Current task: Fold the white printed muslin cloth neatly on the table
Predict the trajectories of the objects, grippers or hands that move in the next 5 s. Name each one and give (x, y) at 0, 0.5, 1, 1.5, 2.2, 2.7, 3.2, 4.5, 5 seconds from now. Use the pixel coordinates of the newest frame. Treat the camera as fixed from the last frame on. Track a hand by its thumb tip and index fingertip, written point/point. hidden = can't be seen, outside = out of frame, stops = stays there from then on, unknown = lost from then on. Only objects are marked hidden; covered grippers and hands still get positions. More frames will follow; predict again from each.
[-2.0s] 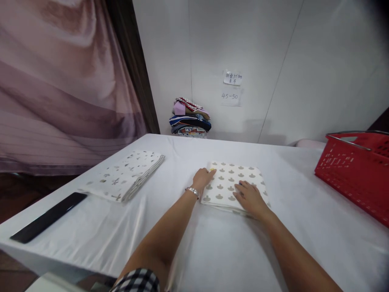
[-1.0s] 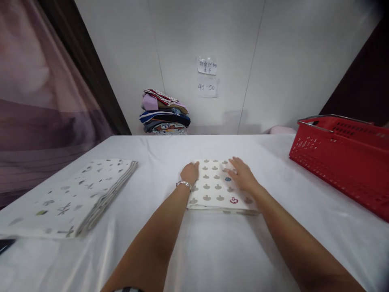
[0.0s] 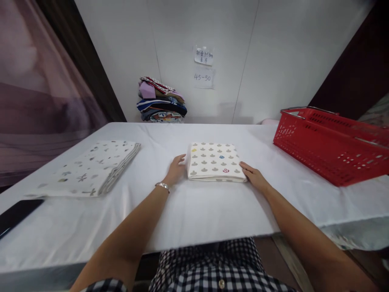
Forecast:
white muslin cloth with gray boat print: (215, 161) (216, 161) (217, 161) (218, 161) (223, 173) (217, 177) (214, 163) stops
left hand: (184, 166)/(186, 155) (187, 179)/(199, 167) (208, 185)/(212, 168) (197, 177)/(202, 160) (196, 170)/(194, 162) (189, 174)/(190, 169) (203, 179)/(199, 170) (195, 162)/(195, 166) (195, 164)/(195, 168)
right hand: (244, 170)/(239, 165) (244, 178)/(237, 166) (242, 175)/(238, 164) (242, 165)/(237, 159) (218, 131)/(220, 132) (238, 159)/(244, 156) (218, 145)/(218, 138) (202, 162)/(199, 162) (202, 160)/(200, 159)

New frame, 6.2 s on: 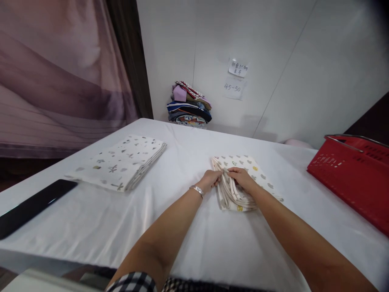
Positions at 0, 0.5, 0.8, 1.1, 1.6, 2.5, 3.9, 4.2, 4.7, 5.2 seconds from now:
left hand: (224, 171)/(220, 178) (225, 172)/(221, 175) (222, 171)/(220, 175) (220, 172)/(218, 176) (219, 170)/(217, 172) (216, 169)/(215, 166) (224, 185)/(212, 171) (222, 186)/(209, 174) (221, 187)/(210, 175) unknown
right hand: (227, 173)/(226, 173) (235, 169)/(231, 168) (254, 168)/(255, 166) (252, 166)/(254, 170) (248, 157)/(250, 164) unknown

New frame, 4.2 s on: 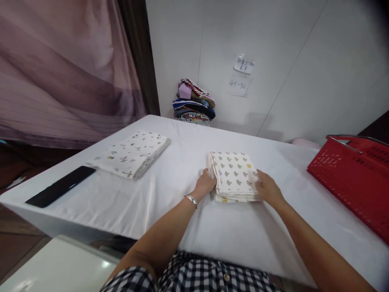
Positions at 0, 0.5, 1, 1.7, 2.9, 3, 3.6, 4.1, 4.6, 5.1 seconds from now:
white muslin cloth with gray boat print: (235, 175) (236, 174) (235, 174) (235, 175) (231, 175) (232, 176) (234, 176) (237, 177) (245, 176) (245, 175)
right hand: (253, 181)/(254, 170) (222, 193)/(217, 178) (221, 195)/(216, 183) (214, 167)/(213, 158) (215, 157)/(214, 151) (211, 158)/(209, 152) (244, 159)/(246, 154) (258, 181)/(263, 172) (242, 191)/(241, 178) (242, 197)/(237, 188)

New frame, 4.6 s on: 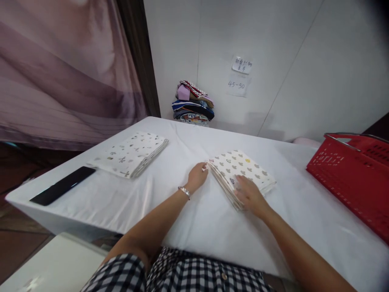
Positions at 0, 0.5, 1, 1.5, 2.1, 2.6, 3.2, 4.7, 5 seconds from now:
left hand: (207, 171)/(207, 166) (208, 165)/(214, 161) (213, 167)/(219, 166) (216, 169)/(221, 169) stops
right hand: (237, 191)/(237, 178) (237, 198)/(233, 188) (236, 192)/(232, 190) (239, 189)/(234, 189) (235, 194)/(231, 189) stops

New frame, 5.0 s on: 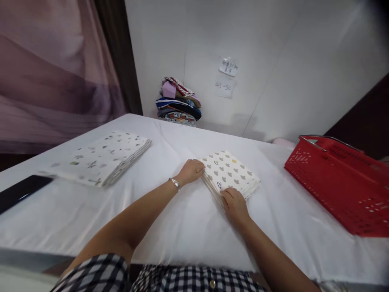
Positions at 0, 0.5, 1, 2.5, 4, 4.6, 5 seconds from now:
white muslin cloth with gray boat print: (229, 176) (226, 174) (225, 175) (228, 186) (231, 188) (228, 188) (228, 186)
left hand: (204, 169)/(207, 170) (218, 183)/(223, 180) (217, 182)/(222, 180) (228, 173)/(223, 163) (226, 174)/(225, 168) (220, 174)/(220, 170) (208, 186)/(206, 175)
right hand: (224, 195)/(219, 193) (230, 192)/(223, 187) (231, 183)/(231, 176) (232, 188)/(235, 176) (254, 181)/(252, 183) (252, 190)/(254, 185) (252, 199)/(254, 190)

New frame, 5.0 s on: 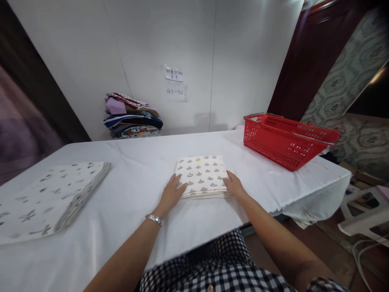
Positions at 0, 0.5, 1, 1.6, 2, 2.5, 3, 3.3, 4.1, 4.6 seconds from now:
left hand: (184, 183)/(180, 175) (189, 191)/(188, 184) (191, 191)/(192, 189) (191, 195)/(191, 190) (189, 193)/(189, 189) (184, 191)/(185, 187) (184, 191)/(185, 190) (192, 195)/(196, 193) (199, 191)/(201, 193) (198, 191)/(200, 192)
right hand: (225, 178)/(225, 171) (221, 178)/(219, 174) (216, 186)/(211, 186) (215, 190)/(210, 188) (214, 190)/(210, 187) (212, 187)/(208, 186) (212, 186)/(208, 185) (211, 187)/(207, 184) (211, 186)/(207, 184) (210, 192)/(205, 184)

